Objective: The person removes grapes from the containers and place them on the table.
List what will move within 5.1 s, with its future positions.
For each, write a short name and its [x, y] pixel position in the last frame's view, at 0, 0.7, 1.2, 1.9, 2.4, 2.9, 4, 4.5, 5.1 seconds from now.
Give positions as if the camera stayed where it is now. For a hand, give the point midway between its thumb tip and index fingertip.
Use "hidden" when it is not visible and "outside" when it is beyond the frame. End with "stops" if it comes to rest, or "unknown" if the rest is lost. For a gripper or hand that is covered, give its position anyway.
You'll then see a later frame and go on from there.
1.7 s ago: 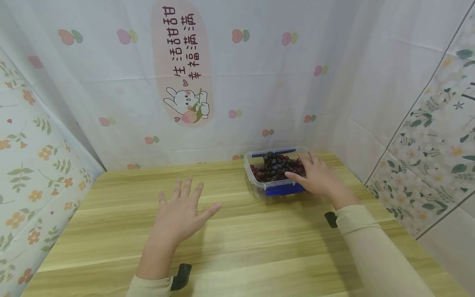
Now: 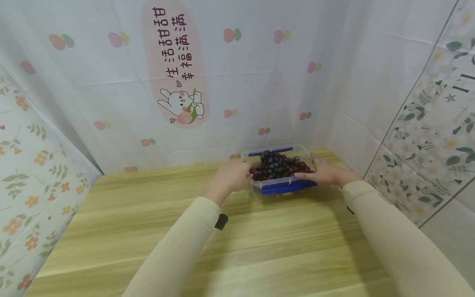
red grape bunch: [259, 174] [261, 173] [261, 172] [262, 172] [261, 169] [260, 161] [266, 166] [261, 153] [247, 144]
left hand: [255, 174] [261, 172] [257, 174] [263, 165] [263, 155] [261, 144] [269, 160] [264, 138] [249, 129]

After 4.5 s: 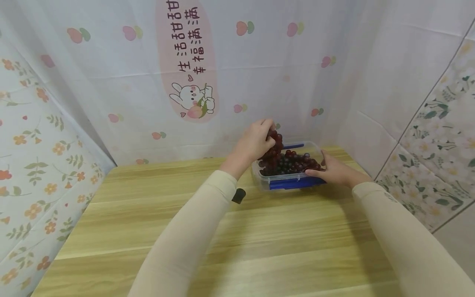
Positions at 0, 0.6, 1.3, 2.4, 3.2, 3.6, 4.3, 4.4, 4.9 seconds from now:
red grape bunch: [272, 149] [258, 141] [202, 156] [154, 198] [142, 199] stops
left hand: [275, 135] [260, 124] [199, 139] [147, 186] [132, 190] [133, 187] [167, 163] [177, 160] [229, 146]

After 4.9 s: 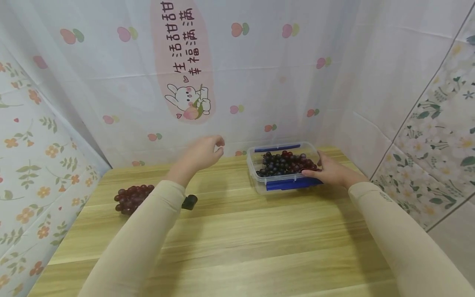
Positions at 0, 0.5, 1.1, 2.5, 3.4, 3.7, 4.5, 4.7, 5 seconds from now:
black grape bunch: [272, 165] [272, 165] [272, 165] [278, 165] [269, 162] [272, 156] [254, 146] [247, 149] [238, 153]
left hand: [225, 147] [248, 148] [267, 158] [271, 172] [275, 148] [277, 140] [258, 127] [249, 130] [239, 135]

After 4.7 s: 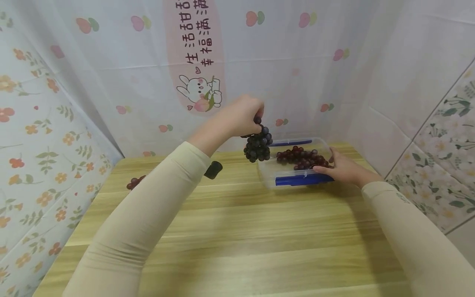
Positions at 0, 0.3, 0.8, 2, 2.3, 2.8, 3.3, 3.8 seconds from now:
black grape bunch: [258, 144] [249, 148] [238, 154] [237, 182] [231, 186] [235, 188] [238, 184] [228, 180]
left hand: [261, 124] [251, 129] [237, 137] [231, 169] [221, 176] [233, 171] [244, 185] [233, 180]

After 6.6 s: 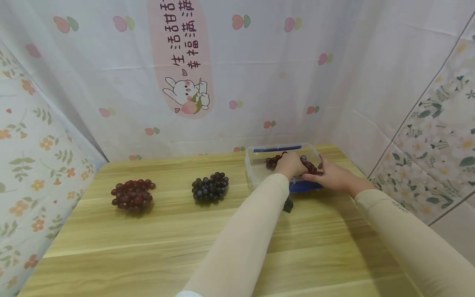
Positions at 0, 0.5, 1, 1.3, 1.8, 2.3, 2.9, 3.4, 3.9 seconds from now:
large red grape bunch: [307, 167] [304, 163] [294, 154] [285, 148] [271, 146] [237, 149] [178, 175] [137, 190] [108, 209]
left hand: [307, 169] [309, 157] [299, 137] [291, 129] [272, 121] [238, 131] [171, 160] [124, 177] [87, 201]

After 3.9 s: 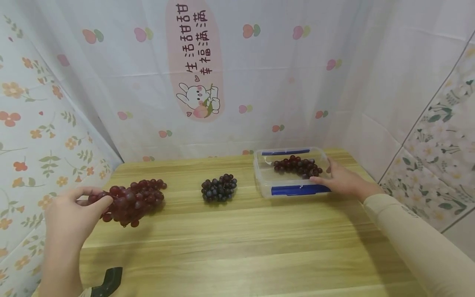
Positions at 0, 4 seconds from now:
large red grape bunch: [124, 205] [126, 238]
left hand: [107, 196] [111, 231]

